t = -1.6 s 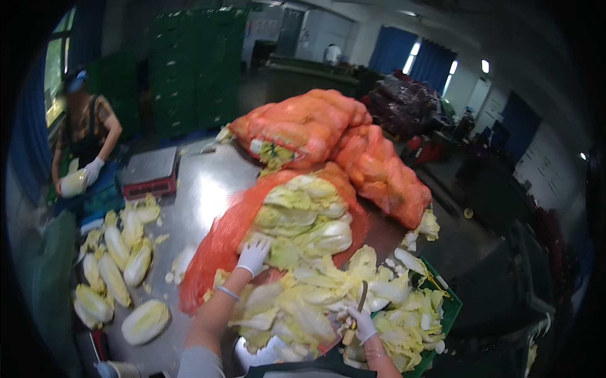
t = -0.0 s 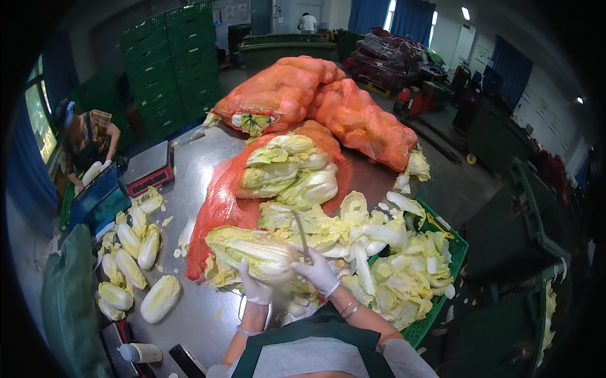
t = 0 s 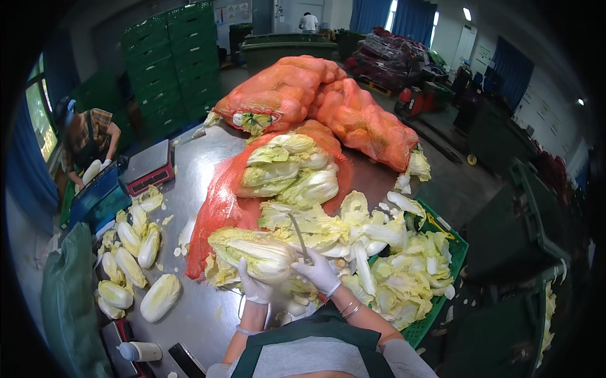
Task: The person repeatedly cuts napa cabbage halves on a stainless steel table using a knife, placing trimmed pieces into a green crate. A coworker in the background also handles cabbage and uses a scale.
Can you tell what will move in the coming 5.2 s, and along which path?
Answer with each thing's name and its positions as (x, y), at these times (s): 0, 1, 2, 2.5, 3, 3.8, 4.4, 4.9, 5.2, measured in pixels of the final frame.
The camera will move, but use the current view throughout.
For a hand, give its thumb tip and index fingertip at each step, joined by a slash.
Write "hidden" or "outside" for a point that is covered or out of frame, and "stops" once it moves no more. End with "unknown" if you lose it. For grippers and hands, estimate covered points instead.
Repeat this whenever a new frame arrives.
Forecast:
curved knife: (300, 240) (285, 268) (357, 205) (315, 256) (308, 268) (317, 254) (304, 264) (293, 272) (311, 256)
napa cabbage: (256, 254) (251, 261) (277, 282) (270, 280) (272, 266) (277, 268) (258, 258) (259, 261) (261, 267)
left hand: (238, 261)/(254, 246) (237, 268)/(253, 252) (252, 280)/(269, 271) (246, 276)/(266, 268) (253, 271)/(267, 261) (256, 277)/(264, 269) (245, 269)/(270, 264) (256, 274)/(264, 264) (240, 273)/(258, 264)
right hand: (296, 261)/(296, 245) (300, 267)/(298, 245) (343, 208)/(348, 211) (307, 256)/(311, 243) (300, 276)/(295, 265) (307, 273)/(308, 267) (332, 269)/(332, 260) (283, 283)/(288, 260) (302, 272)/(304, 258)

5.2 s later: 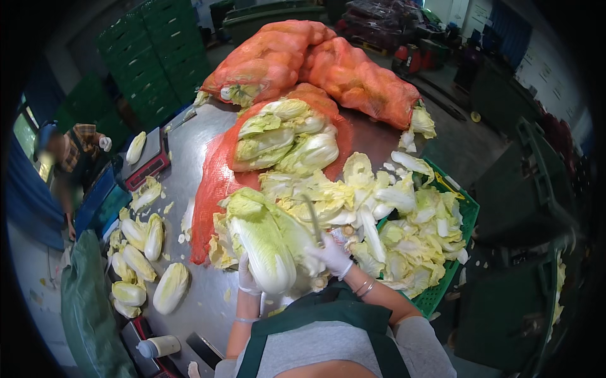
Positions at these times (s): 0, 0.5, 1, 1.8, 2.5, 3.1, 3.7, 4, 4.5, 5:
curved knife: (315, 227) (314, 245) (347, 213) (295, 237) (291, 257) (300, 242) (405, 205) (327, 220) (386, 201) (301, 223)
napa cabbage: (264, 244) (270, 235) (278, 250) (295, 274) (299, 278) (270, 231) (267, 241) (275, 240) (264, 235) (274, 223)
left hand: (243, 253)/(262, 241) (269, 243)/(272, 234) (270, 259)/(277, 248) (293, 290)/(284, 258) (293, 297)/(286, 264) (240, 247)/(262, 231) (234, 250)/(265, 231) (289, 249)/(288, 226) (245, 238)/(260, 229) (276, 253)/(263, 231)
right hand: (307, 246)/(309, 230) (308, 248)/(312, 231) (345, 215)/(344, 209) (308, 242)/(311, 227) (313, 256)/(313, 244) (294, 252)/(296, 229) (410, 205)/(398, 201) (325, 226)/(317, 225) (381, 195)/(372, 195) (288, 255)/(292, 243)

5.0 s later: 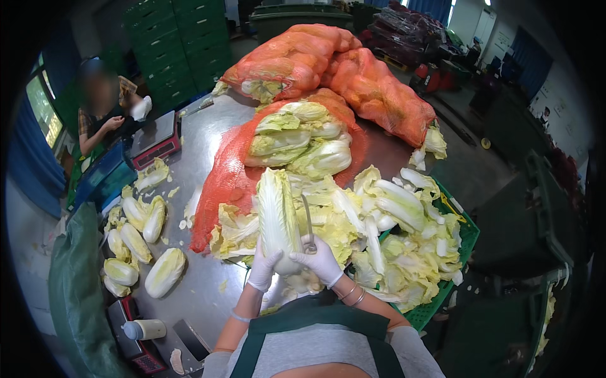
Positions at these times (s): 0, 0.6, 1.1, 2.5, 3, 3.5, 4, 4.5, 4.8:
curved knife: (309, 225) (405, 213) (331, 226) (272, 219) (390, 227) (410, 224) (354, 185) (284, 169) (255, 201)
napa cabbage: (279, 222) (288, 256) (280, 256) (147, 168) stops
open orange mesh sack: (234, 168) (234, 168) (234, 168) (234, 168) (249, 179) (253, 168) (257, 155) (265, 166) (258, 173)
pile of loose cabbage leaves: (327, 217) (327, 217) (327, 217) (304, 224) (364, 215) (386, 209) (389, 193) (397, 210) (397, 210)
left hand: (280, 251)/(269, 228) (261, 264)/(285, 257) (253, 264)/(282, 256) (227, 221)/(214, 206) (231, 235)/(231, 216) (249, 255)/(253, 236) (247, 298)/(263, 298) (250, 307)/(259, 308) (195, 309)/(208, 304)
right hand: (292, 254)/(297, 243) (407, 215)/(398, 207) (323, 231)/(315, 229) (283, 235)/(283, 217) (399, 239)/(400, 233) (404, 235)/(412, 232) (342, 196)/(343, 190) (268, 178)/(265, 176) (244, 221)/(242, 219)

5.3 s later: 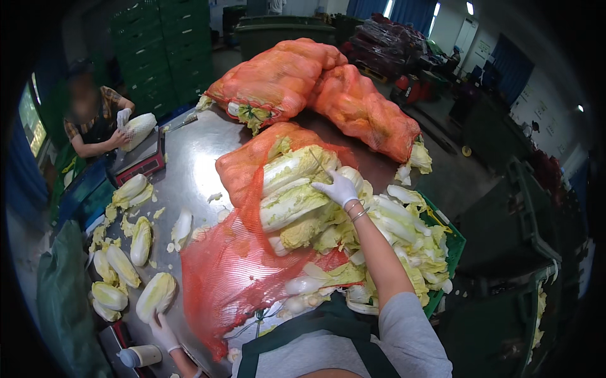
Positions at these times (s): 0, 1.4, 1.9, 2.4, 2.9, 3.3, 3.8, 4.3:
curved knife: (324, 173) (289, 273) (290, 292) (347, 264) (300, 277) (296, 285) (424, 237) hidden
napa cabbage: (294, 203) (270, 302) (282, 304) (282, 297) (290, 290) (274, 287) (245, 267) (290, 257)
left hand: (165, 313)/(162, 307) (272, 311)/(263, 279) (281, 318)/(268, 294) (282, 316)/(262, 279) (292, 303)/(278, 269) (272, 295)/(261, 266) (209, 278)/(217, 268) (264, 284)/(248, 258)
right hand: (313, 189)/(324, 172) (301, 291)/(297, 267) (309, 285)/(303, 267) (344, 270)/(344, 261) (292, 296)/(293, 268) (290, 294)/(290, 280) (410, 241)/(420, 229) (304, 270)/(309, 246)

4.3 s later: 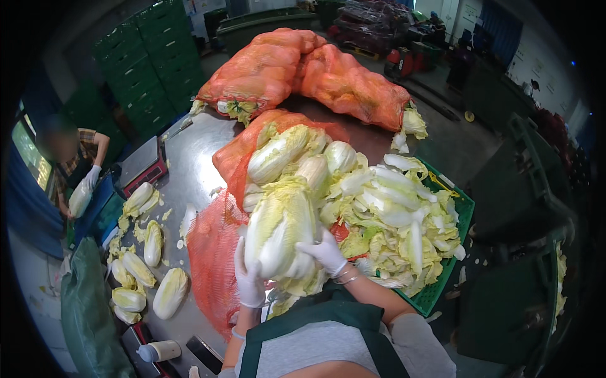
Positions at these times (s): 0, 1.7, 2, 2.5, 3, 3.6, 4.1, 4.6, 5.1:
curved knife: hidden (312, 233) (312, 236) (338, 206) (358, 182) (325, 195) (417, 197) (510, 199) (337, 173)
napa cabbage: (281, 232) (280, 237) (283, 241) (243, 256) (138, 226) stops
yellowish napa cabbage: (313, 176) (313, 176) (313, 176) (313, 176) (313, 176) (297, 219) (286, 232) (545, 183) hidden
left hand: (258, 260)/(244, 238) (274, 258)/(261, 240) (284, 266)/(269, 239) (221, 263)/(242, 240) (153, 256)/(157, 247) (290, 242)/(273, 220) (282, 235)/(269, 223) (270, 249)/(271, 238) (294, 244)/(299, 240)
right hand: (299, 244)/(303, 221) (301, 252)/(295, 242) (298, 250)/(296, 243) (421, 207)/(410, 201) (346, 189)/(342, 187) (315, 209)/(313, 187) (295, 240)/(299, 220) (527, 209)/(517, 182) (333, 178)/(337, 172)

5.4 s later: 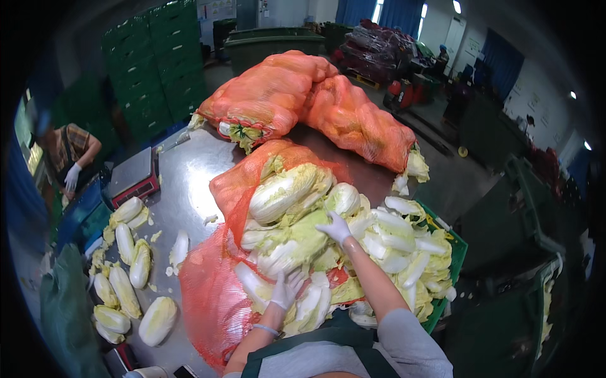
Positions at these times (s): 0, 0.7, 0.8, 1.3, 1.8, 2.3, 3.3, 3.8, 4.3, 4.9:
curved knife: (329, 216) (338, 297) (336, 300) (305, 300) (340, 289) (313, 279) (314, 278) (301, 280) (271, 283) (264, 295)
napa cabbage: (294, 246) (276, 297) (278, 313) (293, 320) (294, 313) (291, 307) (296, 293) (297, 295) (278, 312) (276, 312)
left hand: (279, 269)/(294, 267) (271, 306)/(263, 271) (276, 318)/(273, 282) (288, 325)/(294, 295) (288, 327)/(287, 284) (282, 310)/(270, 284) (229, 285)/(226, 278) (293, 308)/(281, 285) (284, 328)/(251, 306) (283, 325)/(260, 295)
right hand: (318, 228)/(326, 216) (333, 312)/(331, 311) (330, 309)/(329, 303) (323, 296)/(321, 293) (338, 295)/(334, 286) (306, 285)/(309, 270) (305, 304)/(309, 271) (302, 296)/(302, 274) (281, 306)/(268, 288) (282, 310)/(267, 290)

